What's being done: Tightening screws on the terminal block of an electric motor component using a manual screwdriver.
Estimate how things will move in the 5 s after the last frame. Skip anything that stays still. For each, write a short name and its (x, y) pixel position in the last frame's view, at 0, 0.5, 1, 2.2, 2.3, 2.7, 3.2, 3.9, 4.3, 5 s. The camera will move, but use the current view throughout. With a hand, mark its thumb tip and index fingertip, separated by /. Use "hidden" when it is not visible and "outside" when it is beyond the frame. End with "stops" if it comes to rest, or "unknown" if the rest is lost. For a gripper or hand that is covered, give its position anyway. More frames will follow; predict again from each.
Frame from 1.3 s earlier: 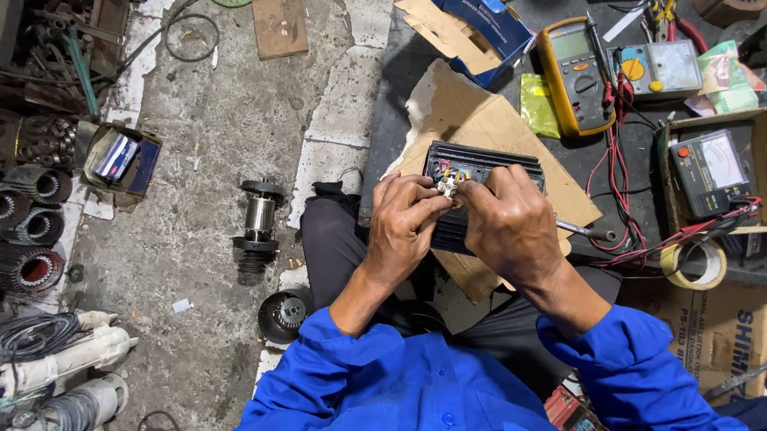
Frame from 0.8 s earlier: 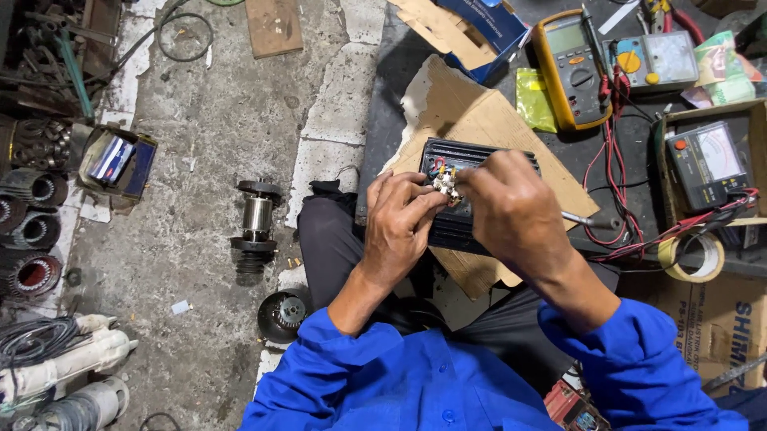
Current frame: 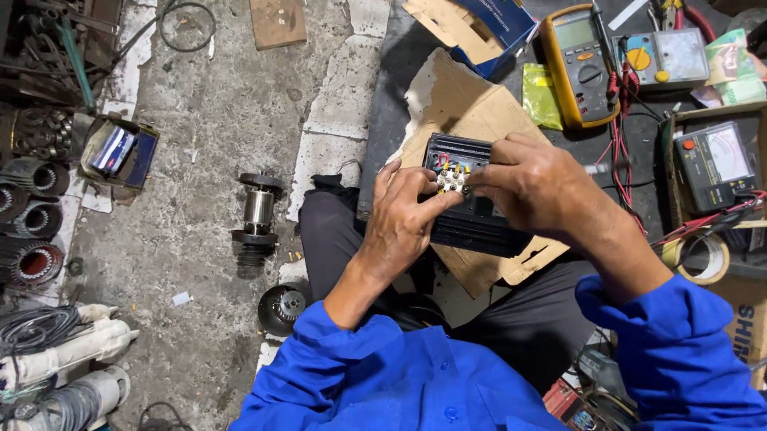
metal socket-head screwdriver: (588, 170) (587, 203) (589, 201) (541, 120) (541, 123) (538, 122) (546, 112) (573, 164) (596, 160) (587, 155)
left hand: (444, 199)/(457, 196) (444, 200)/(459, 199) (451, 202)/(441, 181) (443, 203)/(441, 170) stops
right hand: (478, 184)/(477, 185) (479, 183)/(480, 186) (485, 184)/(483, 182) (458, 171)/(453, 169) (458, 169)/(453, 167) (452, 171)/(456, 168) (469, 172)/(466, 168) (470, 175)/(470, 175) (485, 158)/(483, 151) (485, 176)/(483, 177)

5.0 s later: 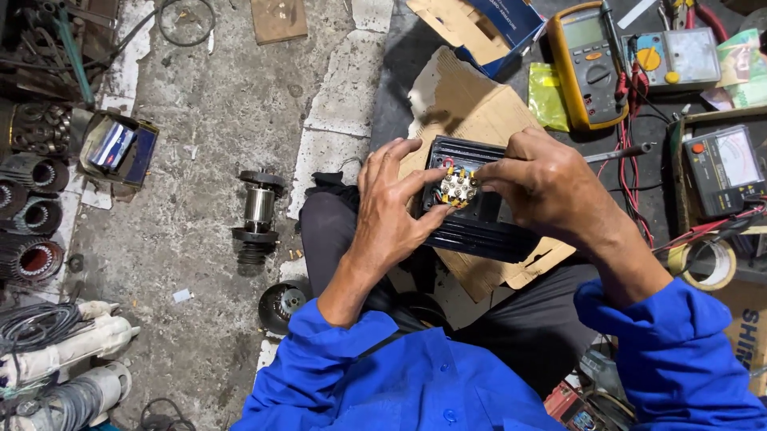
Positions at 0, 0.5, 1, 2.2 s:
metal socket-head screwdriver: (593, 158) (613, 161) (544, 126) (683, 142)
left hand: (450, 206)/(445, 173) (448, 214)/(446, 177) (442, 212)/(445, 177) (432, 209)/(424, 197)
right hand: (488, 178)/(485, 179) (502, 179)/(494, 174) (474, 182)/(448, 180) (587, 148)/(570, 145)

